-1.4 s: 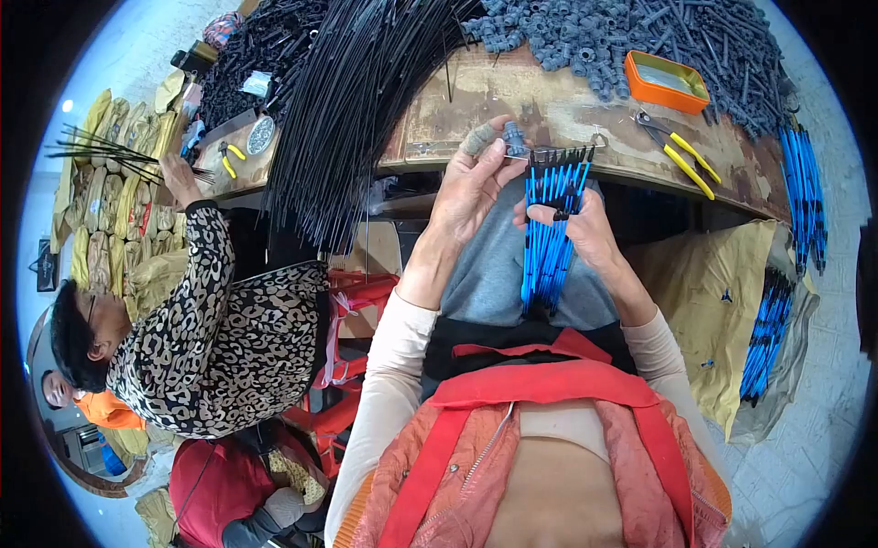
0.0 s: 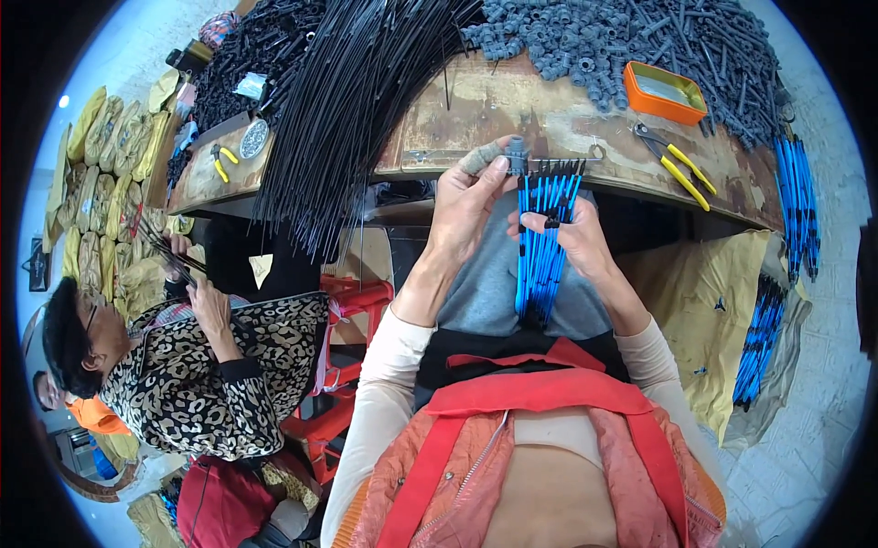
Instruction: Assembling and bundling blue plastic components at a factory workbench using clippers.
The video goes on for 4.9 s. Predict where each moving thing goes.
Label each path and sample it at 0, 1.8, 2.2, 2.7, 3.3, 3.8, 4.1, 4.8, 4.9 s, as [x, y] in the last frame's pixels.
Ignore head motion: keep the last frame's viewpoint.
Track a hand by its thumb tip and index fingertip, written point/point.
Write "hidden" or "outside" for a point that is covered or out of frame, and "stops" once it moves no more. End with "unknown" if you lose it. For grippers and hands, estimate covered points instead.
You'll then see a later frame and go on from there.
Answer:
bundle of blue umbrella ribs: [543, 237] [542, 245] [542, 248] [541, 251] [551, 258] [554, 267] [553, 273] [547, 278] [549, 278]
gray slotted plastic hub: [517, 156] [518, 165] [518, 163] [518, 165] [529, 174] [537, 186] [533, 195] stops
left hand: [505, 163]/[508, 139] [517, 185]/[504, 155] [516, 180]/[505, 152] [512, 179]/[514, 156] [520, 187]/[525, 162] [526, 203]/[533, 174] [522, 211]/[533, 182] [521, 206]/[537, 185] [523, 206]/[540, 185]
right hand: [528, 218]/[521, 203] [540, 220]/[533, 208] [533, 215]/[530, 201] [539, 212]/[526, 206] [547, 223]/[536, 220] [548, 238]/[534, 235] [547, 242]/[535, 246] [543, 250]/[528, 250] [543, 251]/[527, 252]

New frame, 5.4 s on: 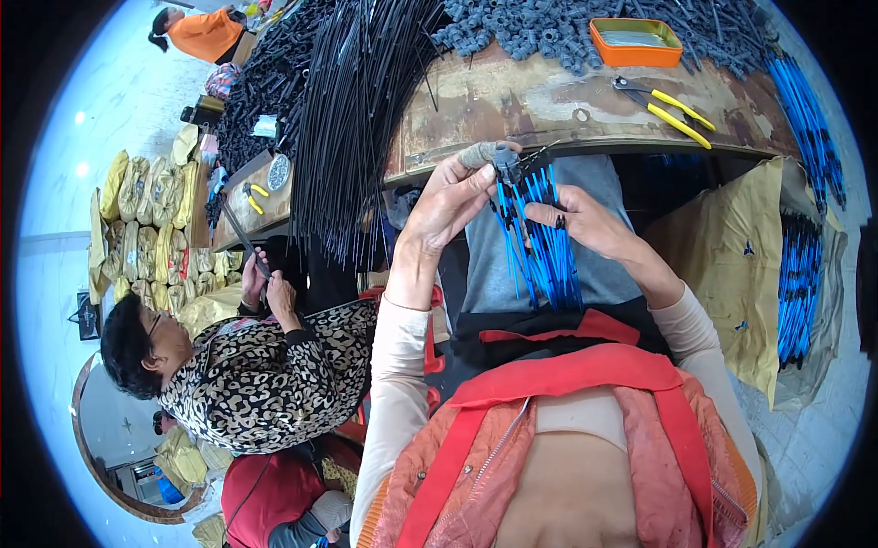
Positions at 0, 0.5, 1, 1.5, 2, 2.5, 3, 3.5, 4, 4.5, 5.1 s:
bundle of blue umbrella ribs: [538, 230] [565, 270] [595, 281] [594, 277] [600, 272] [609, 278] [604, 266] [588, 261] [580, 260] [573, 251] [570, 245]
gray slotted plastic hub: [505, 160] [557, 211] [599, 226] [603, 217] [610, 214] [624, 220] [615, 211] [596, 206] [585, 202] [577, 185] [569, 177]
left hand: [494, 171]/[512, 149] [549, 219]/[566, 204] [587, 239]/[603, 210] [584, 228]/[573, 211] [593, 225]/[591, 216] [603, 226]/[605, 216] [596, 222]/[598, 210] [579, 215]/[581, 206] [567, 211]/[570, 203] [560, 198]/[564, 189] [549, 187]/[553, 172]
right hand: [524, 212]/[515, 216] [565, 252]/[558, 253] [600, 263]/[591, 271] [601, 259]/[592, 262] [610, 255]/[599, 259] [620, 260]/[609, 263] [610, 249]/[601, 251] [596, 246]/[586, 246] [587, 243]/[578, 244] [585, 231]/[574, 234] [573, 220]/[565, 226]

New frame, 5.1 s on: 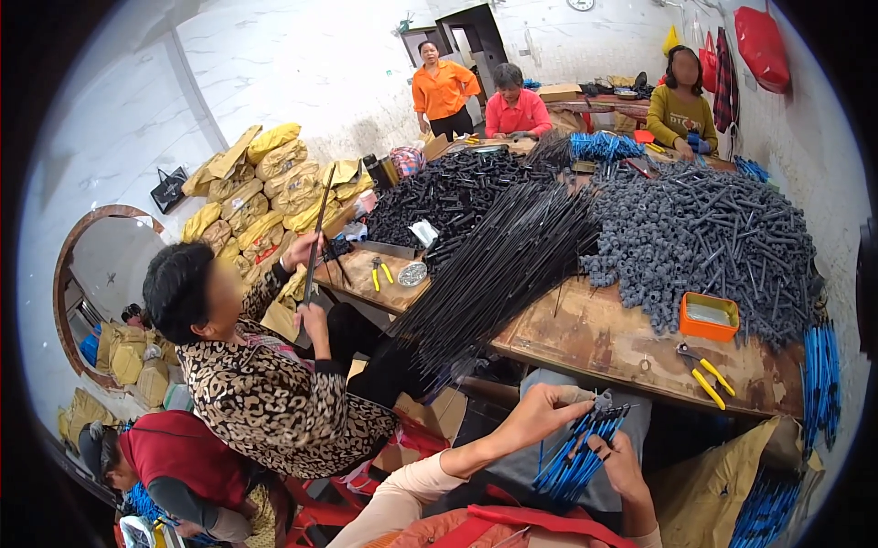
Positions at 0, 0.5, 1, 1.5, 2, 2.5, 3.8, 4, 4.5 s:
bundle of blue umbrella ribs: [578, 453] [569, 483] [561, 486] [557, 469] [554, 477] [551, 489] [531, 487] [532, 485] [533, 479]
gray slotted plastic hub: [604, 404] [596, 431] [574, 424] [561, 413] [563, 414] [563, 430] [544, 422] stops
left hand: [587, 405]/[595, 396] [574, 436]/[585, 424] [575, 445]/[576, 427] [567, 427]/[564, 419] [558, 430]/[572, 418] [572, 440]/[580, 427] [545, 431]/[562, 427] [548, 437]/[563, 433] [558, 435]/[556, 427]
right hand: [590, 437]/[581, 441] [578, 460]/[572, 464] [559, 464]/[557, 468] [561, 457]/[563, 448] [560, 467]/[559, 463] [556, 473]/[556, 474] [551, 472]/[556, 467] stops

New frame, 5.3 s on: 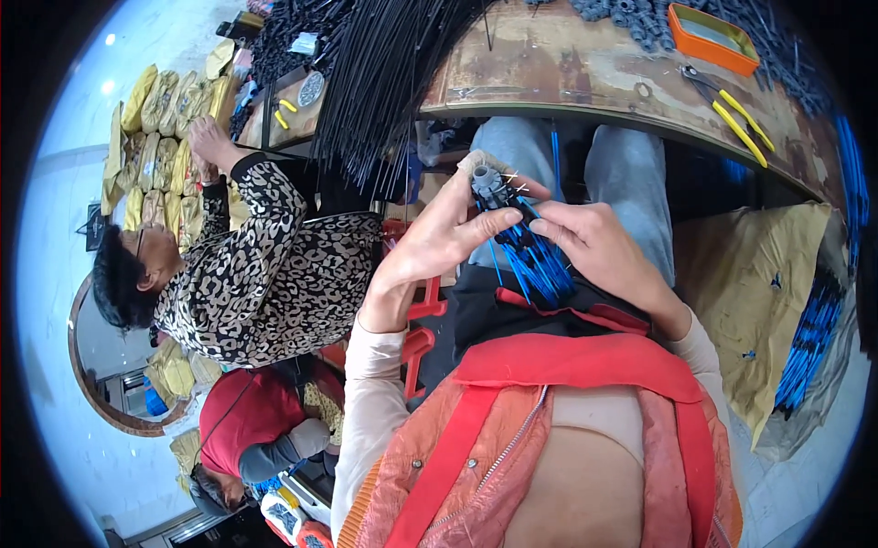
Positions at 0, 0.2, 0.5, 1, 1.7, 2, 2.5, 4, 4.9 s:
bundle of blue umbrella ribs: [527, 247] [530, 243] [526, 241] [526, 245] [525, 249] [533, 245] [548, 256] [526, 246] [533, 252]
gray slotted plastic hub: [487, 182] [496, 173] [497, 166] [501, 168] [500, 170] [507, 169] [527, 190] [509, 188] [522, 189]
yellow-handled clippers: [728, 110] [728, 110] [728, 110] [728, 110] [728, 110] [728, 110] [728, 110] [587, 209] [572, 164]
left hand: [523, 211]/[521, 181] [530, 205]/[530, 177] [533, 201]/[532, 178] [539, 189]/[528, 183] [543, 197]/[531, 185] [542, 187]/[534, 183] [559, 210]/[552, 204] [542, 202]/[532, 195] [552, 209]/[543, 195]
right hand: [539, 231]/[542, 226] [542, 223]/[544, 216] [540, 226]/[540, 215] [542, 229]/[540, 215] [538, 232]/[541, 216] [547, 232]/[549, 221] [719, 133]/[726, 113] [590, 228]/[597, 230] [627, 160]/[560, 132]

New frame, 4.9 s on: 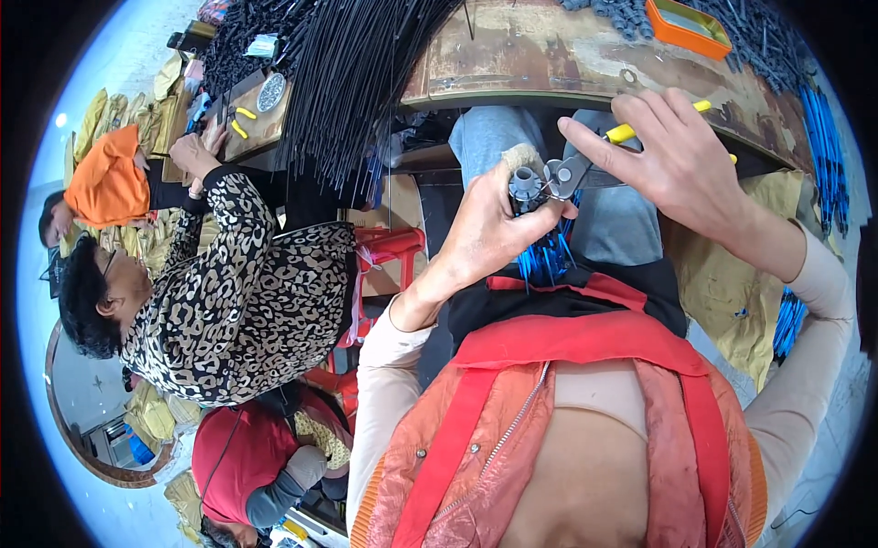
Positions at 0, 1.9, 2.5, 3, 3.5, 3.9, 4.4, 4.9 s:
bundle of blue umbrella ribs: [543, 249] [567, 324] [569, 341] [564, 338] [571, 345] [578, 337] [549, 323] [559, 338]
gray slotted plastic hub: [525, 184] [572, 269] [573, 292] [569, 288] [583, 295] [586, 283] [529, 261] [550, 288]
yellow-handled clippers: [617, 151] [650, 334] [652, 336] [640, 351] [661, 364] [668, 336] [651, 318] [637, 341]
left hand: [560, 203]/[548, 188] [608, 309]/[619, 269] [610, 333]/[616, 287] [602, 331]/[590, 305] [613, 332]/[606, 306] [623, 313]/[611, 294] [574, 286]/[561, 263] [593, 326]/[591, 294]
right hand: [635, 149]/[574, 121] [643, 346]/[642, 317] [646, 328]/[647, 295] [627, 340]/[634, 353] [644, 344]/[668, 359] [650, 328]/[656, 299] [640, 308]/[626, 292] [624, 335]/[615, 309]

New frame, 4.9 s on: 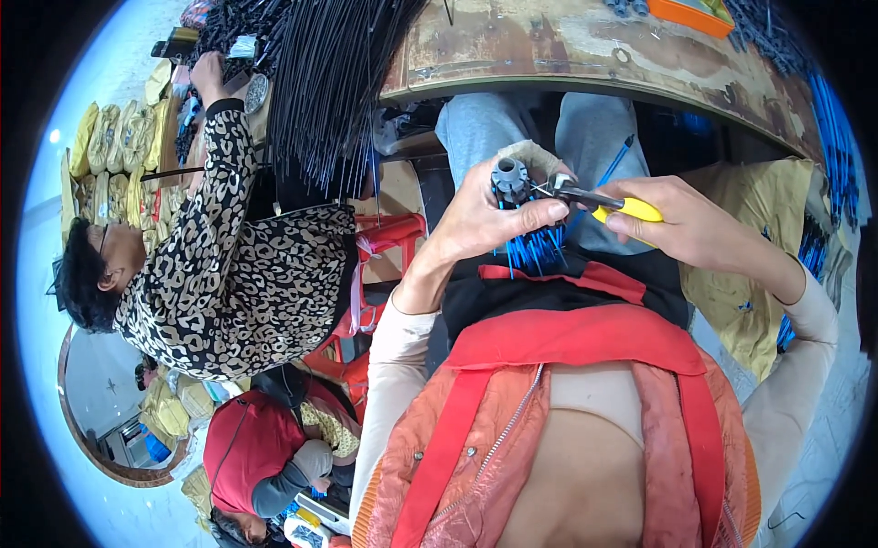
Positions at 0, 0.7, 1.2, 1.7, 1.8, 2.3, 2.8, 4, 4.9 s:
bundle of blue umbrella ribs: [532, 234] [539, 246] [537, 248] [541, 256] [541, 247] [542, 242] [531, 239] [531, 247] [483, 209]
gray slotted plastic hub: [509, 177] [523, 185] [521, 185] [545, 200] [539, 183] [541, 179] [519, 174] [510, 190] [392, 131]
yellow-handled clippers: [615, 205] [627, 223] [620, 219] [634, 252] [634, 234] [632, 237] [618, 215] [612, 232] [635, 108]
left hand: [566, 211]/[560, 182] [580, 229]/[575, 194] [580, 229]/[579, 199] [581, 257]/[590, 193] [588, 247]/[595, 183] [589, 232]/[595, 180] [574, 232]/[583, 179] [565, 239]/[548, 208] [454, 120]/[459, 111]
right hand: [610, 223]/[597, 203] [625, 237]/[621, 229] [622, 240]/[617, 216] [636, 307]/[621, 248] [636, 278]/[630, 217] [629, 272]/[627, 233] [634, 268]/[633, 228] [613, 241]/[621, 257] [637, 131]/[652, 106]

